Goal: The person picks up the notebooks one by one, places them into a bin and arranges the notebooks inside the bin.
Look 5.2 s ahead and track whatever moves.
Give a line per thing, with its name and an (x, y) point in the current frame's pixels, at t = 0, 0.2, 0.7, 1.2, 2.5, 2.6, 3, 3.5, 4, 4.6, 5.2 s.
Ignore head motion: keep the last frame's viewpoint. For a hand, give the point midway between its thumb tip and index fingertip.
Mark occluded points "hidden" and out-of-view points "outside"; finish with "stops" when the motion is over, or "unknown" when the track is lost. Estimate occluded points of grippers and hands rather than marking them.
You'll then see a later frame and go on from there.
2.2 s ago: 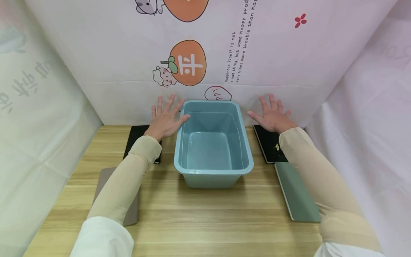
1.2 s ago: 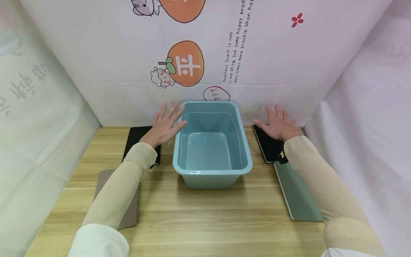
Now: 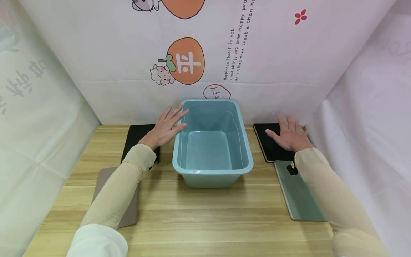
right hand: (278, 123) (281, 126) (283, 129) (287, 138) (287, 145) (287, 145) (288, 145) (289, 144) (290, 144) (294, 134) (295, 135)

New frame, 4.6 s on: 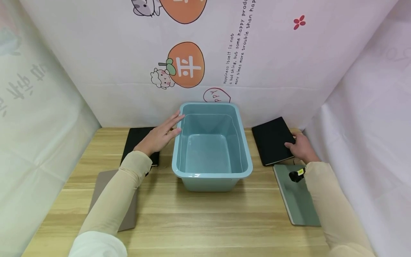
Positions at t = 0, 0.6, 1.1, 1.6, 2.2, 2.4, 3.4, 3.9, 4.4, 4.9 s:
black notebook: (274, 141) (274, 141) (277, 138) (279, 134) (279, 128) (279, 125) (274, 115) (270, 112) (262, 109) (249, 108)
right hand: (293, 137) (294, 138) (298, 136) (301, 133) (302, 127) (302, 124) (297, 113) (293, 111) (286, 107) (274, 105)

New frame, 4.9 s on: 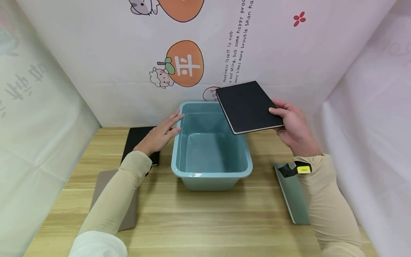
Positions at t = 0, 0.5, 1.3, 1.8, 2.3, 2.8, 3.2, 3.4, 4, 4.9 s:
black notebook: (249, 106) (239, 108) (222, 111) (216, 114) (213, 118) (210, 120) (210, 122) (209, 124) (207, 133) (210, 151)
right hand: (274, 104) (264, 104) (247, 103) (240, 108) (235, 111) (230, 112) (229, 114) (230, 115) (224, 121) (217, 127)

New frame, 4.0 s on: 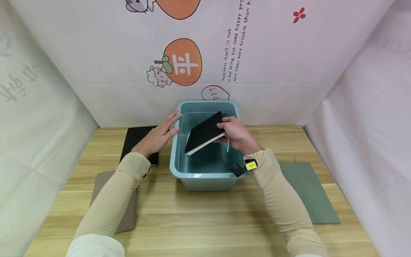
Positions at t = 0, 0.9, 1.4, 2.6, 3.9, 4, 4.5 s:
black notebook: (205, 133) (208, 151) stops
right hand: (223, 121) (216, 127) (214, 122) (224, 108) unknown

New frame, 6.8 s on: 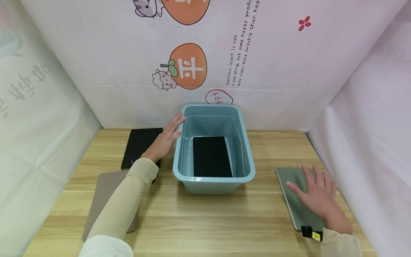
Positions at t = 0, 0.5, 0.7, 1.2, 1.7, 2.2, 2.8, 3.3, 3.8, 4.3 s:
right hand: (300, 173) (303, 180) (303, 183) (308, 189) (318, 196) (319, 198) (324, 196) (326, 194) (329, 192) (330, 190)

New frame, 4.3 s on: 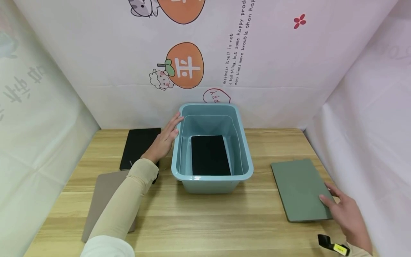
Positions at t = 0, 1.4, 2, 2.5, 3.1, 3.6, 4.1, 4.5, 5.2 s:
green notebook: (302, 189) (299, 162) (298, 148) (294, 139) (288, 129) (279, 123) (266, 118) (255, 115) (239, 113)
right hand: (328, 187) (326, 163) (324, 149) (321, 140) (315, 129) (307, 124) (293, 118) (282, 115) (264, 112)

